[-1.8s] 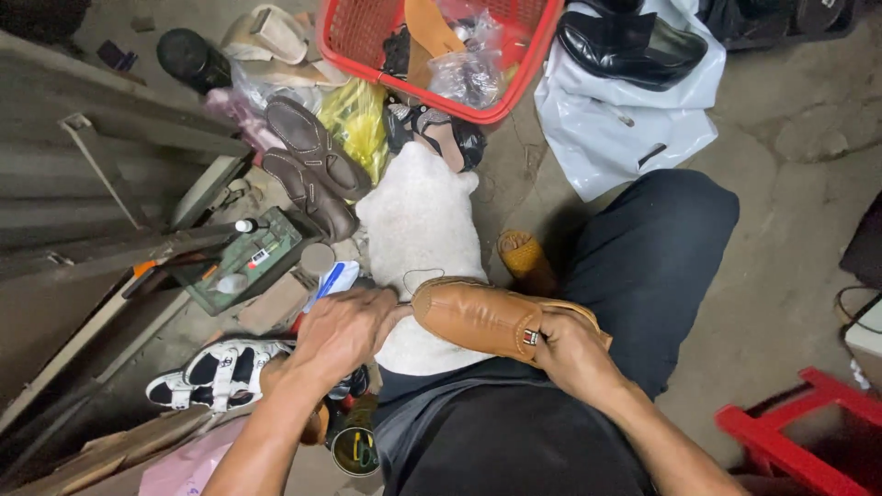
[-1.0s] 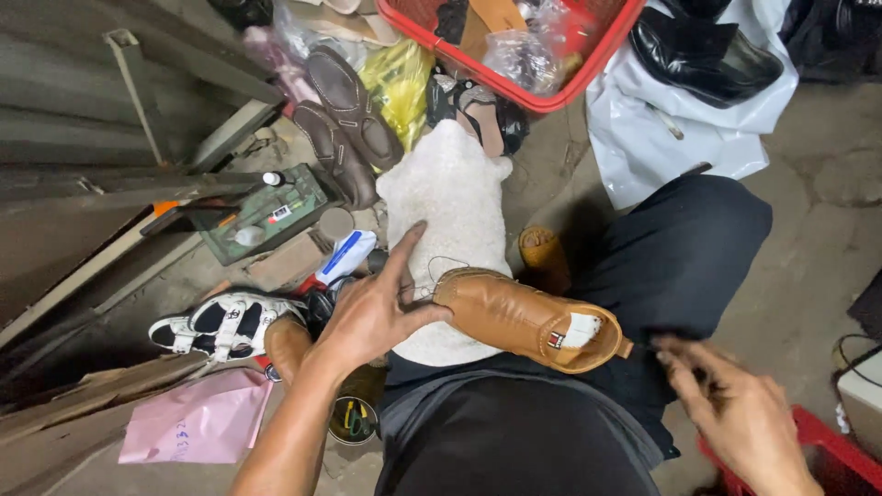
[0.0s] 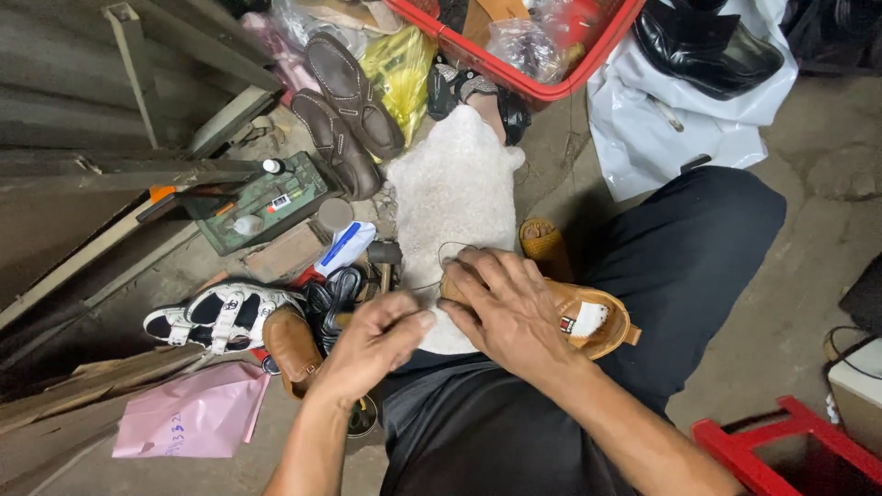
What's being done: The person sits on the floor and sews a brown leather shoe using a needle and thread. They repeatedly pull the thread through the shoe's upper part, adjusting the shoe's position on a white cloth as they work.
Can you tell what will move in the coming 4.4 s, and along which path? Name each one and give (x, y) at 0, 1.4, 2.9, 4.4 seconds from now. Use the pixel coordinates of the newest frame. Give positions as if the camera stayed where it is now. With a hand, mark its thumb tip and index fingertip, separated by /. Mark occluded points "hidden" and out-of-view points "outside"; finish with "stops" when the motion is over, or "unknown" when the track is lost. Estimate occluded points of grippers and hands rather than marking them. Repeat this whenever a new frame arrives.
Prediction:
tan leather shoe: (540, 309) (541, 307) (556, 303) (560, 299)
sewing awl needle: (390, 324) (418, 296) (408, 309) (408, 293)
dark sewing thread: (438, 269) (455, 257) (463, 264) (471, 258)
left hand: (423, 320)/(424, 332) (465, 287)/(434, 293) (448, 293)/(453, 303) (447, 275)/(443, 285)

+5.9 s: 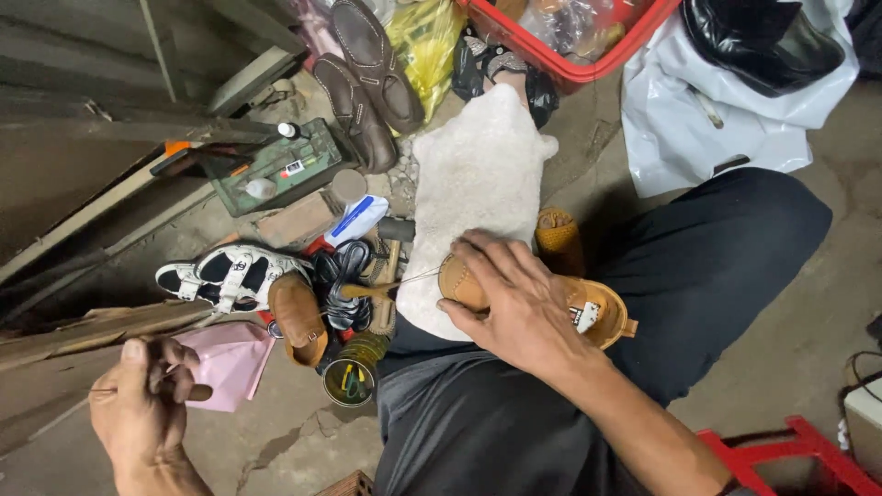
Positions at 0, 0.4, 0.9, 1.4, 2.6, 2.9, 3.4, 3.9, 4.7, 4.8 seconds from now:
tan leather shoe: (535, 298) (523, 304) (522, 304) (514, 311) (513, 295) (525, 293) (535, 270) (534, 267) (548, 266) (548, 267)
sewing awl needle: (163, 391) (195, 355) (407, 288) (406, 287) (407, 295) (426, 291) (399, 276) (382, 303) (445, 281) (445, 282)
dark sewing thread: (331, 307) (398, 268) (424, 259) (427, 258) (426, 272) (408, 245) (455, 234) (421, 243) stops
left hand: (132, 345)/(168, 362) (216, 326)/(200, 315) (457, 295)/(436, 215) (449, 289)/(438, 230) (450, 290)/(422, 292) (464, 282)/(431, 302) (445, 251)/(445, 243) (406, 328)/(414, 286) (415, 329)/(441, 286) (413, 332)/(440, 287)
right hand: (443, 302)/(456, 242) (546, 318)/(559, 260) (615, 358)/(615, 326) (576, 355)/(571, 347) (578, 319)/(566, 311) (579, 322)/(593, 336) (466, 280)/(488, 211) (473, 295)/(480, 223) (482, 294)/(487, 221) (480, 293)/(486, 221)

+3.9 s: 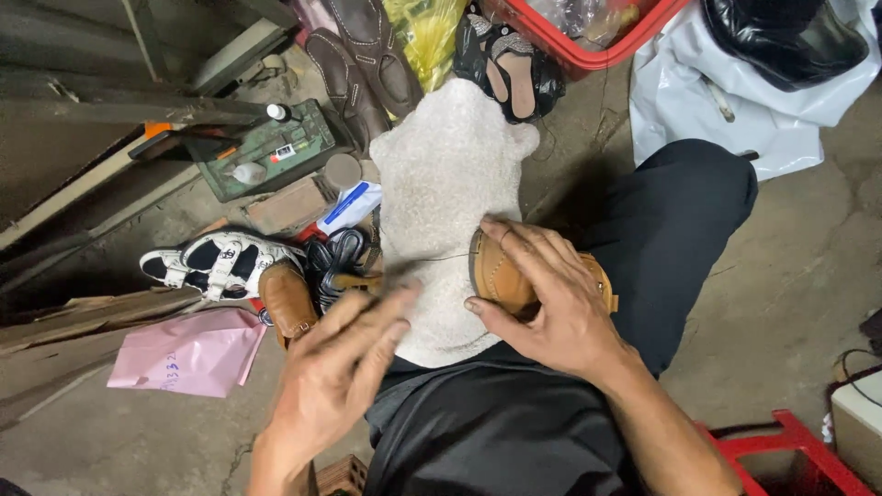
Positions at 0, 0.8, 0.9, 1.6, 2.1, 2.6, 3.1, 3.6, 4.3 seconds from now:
tan leather shoe: (537, 276) (553, 274) (552, 275) (538, 283) (530, 269) (529, 264) (527, 263) (526, 259) (530, 255)
sewing awl needle: (375, 310) (443, 288) (442, 288) (426, 288) (426, 285) (428, 275) stops
left hand: (400, 337)/(410, 293) (410, 338)/(438, 294) (407, 340)/(437, 295) (389, 334)/(424, 295) (389, 343)/(427, 285) (384, 337)/(429, 274) (386, 338)/(426, 274) (390, 334)/(434, 274) (375, 316)/(440, 264)
right hand: (471, 302)/(482, 226) (481, 302)/(489, 224) (479, 301)/(488, 224) (481, 288)/(481, 236) (481, 271)/(474, 241) (472, 249)/(469, 245) (451, 284)/(476, 229) (471, 245)/(467, 238) (468, 233)/(469, 231)

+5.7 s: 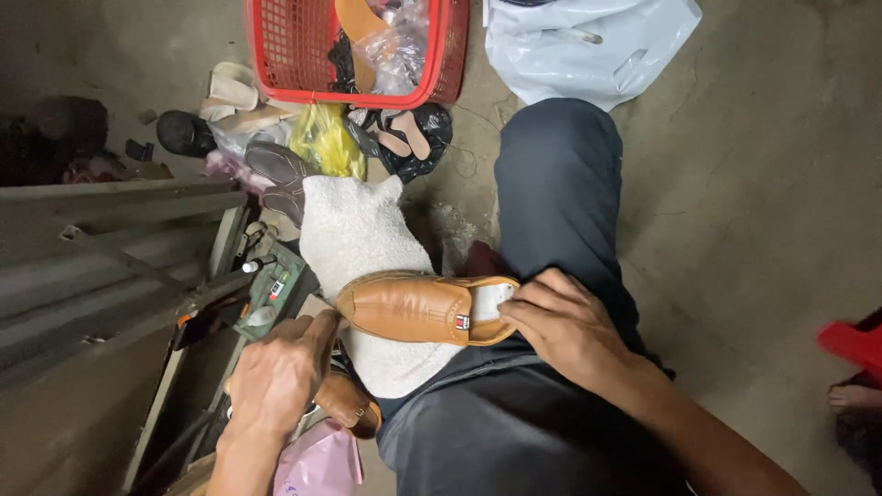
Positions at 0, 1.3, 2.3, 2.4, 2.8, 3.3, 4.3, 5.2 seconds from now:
tan leather shoe: (430, 309) (467, 337) (470, 321) (474, 319) (475, 320) (480, 320) (476, 326) (472, 322)
sewing awl needle: (331, 320) (354, 340) (350, 328) (355, 328) (349, 334) (352, 338) (325, 334) (333, 330)
left hand: (314, 344)/(328, 321) (350, 345)/(355, 341) (317, 360)/(354, 327) (316, 371)/(357, 326) (314, 403)/(346, 335) (321, 403)/(354, 333) (315, 343)/(340, 336) (318, 347)/(334, 347)
right hand: (507, 312)/(501, 308) (465, 358)/(442, 360) (476, 332)/(455, 332) (479, 332)/(459, 333) (474, 333)/(456, 333) (486, 338)/(468, 338) (489, 331)/(475, 324) (489, 324)/(477, 315)

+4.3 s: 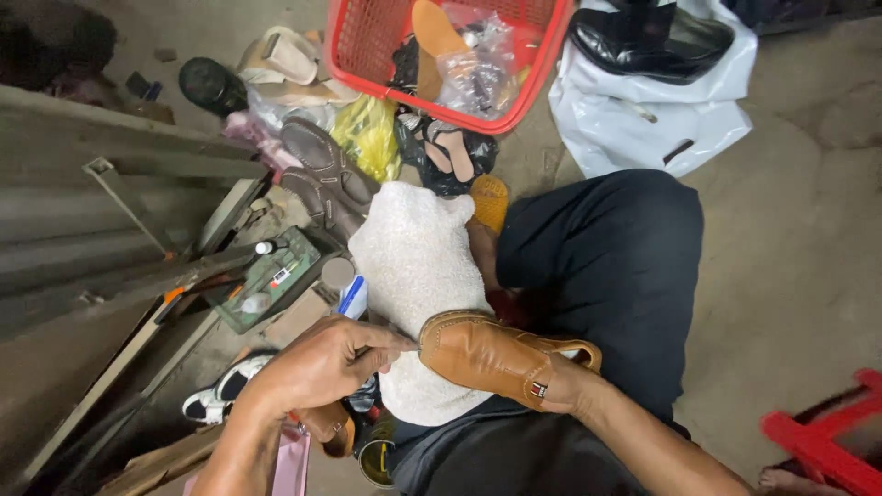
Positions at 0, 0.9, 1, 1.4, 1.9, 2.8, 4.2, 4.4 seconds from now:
tan leather shoe: (504, 360) (497, 354) (497, 351) (522, 344) (505, 342) (495, 365) (507, 336) (512, 334)
sewing awl needle: (400, 346) (401, 343) (408, 341) (421, 325) (309, 336) (353, 392) (396, 354) (396, 352)
dark sewing thread: hidden hidden hidden (420, 322) (384, 323) (403, 325) (403, 301) (398, 296)
left hand: (391, 354)/(414, 351) (385, 358)/(398, 360) (399, 357)/(400, 353) (420, 339)/(414, 346) (362, 338)/(312, 351) (386, 373)/(386, 352) (423, 336)/(421, 362) (375, 369)/(373, 402)
right hand: (519, 368)/(503, 358) (516, 360)/(502, 348) (515, 358)/(501, 347) (568, 355)/(566, 369) (559, 343)/(555, 367) (433, 385)/(420, 333) (427, 338)/(402, 312) (429, 337)/(409, 309)

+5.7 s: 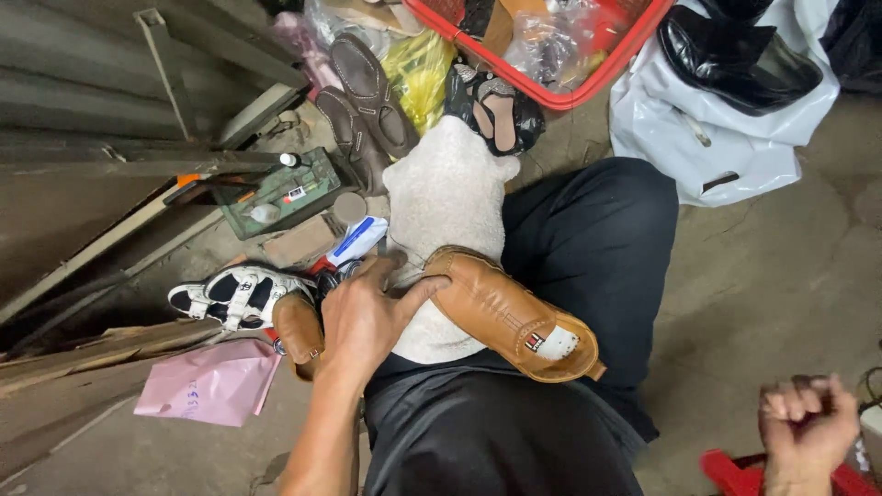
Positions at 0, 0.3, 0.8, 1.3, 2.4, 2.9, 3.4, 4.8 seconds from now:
tan leather shoe: (510, 314) (508, 314) (502, 307) (519, 293) (537, 299) (532, 291) (509, 274) (504, 310)
sewing awl needle: (400, 282) (360, 290) (368, 295) (402, 310) (421, 312) (433, 266) (210, 364) (294, 282)
dark sewing thread: (411, 265) (408, 261) (401, 261) (425, 242) (443, 238) (471, 252) (377, 264) (380, 254)
left hand: (442, 284)/(401, 261) (398, 277)/(403, 280) (394, 276)/(390, 309) (441, 303)/(453, 310) (448, 289)/(462, 289) (466, 251)/(472, 245) (175, 332)/(181, 360) (339, 262)/(343, 293)
right hand: (813, 376)/(812, 394) (693, 335)/(719, 302) (416, 301)/(418, 240) (458, 311)/(459, 229) (476, 311)/(482, 228) (467, 308)/(490, 212) (482, 295)/(498, 218) (578, 354)/(588, 305)

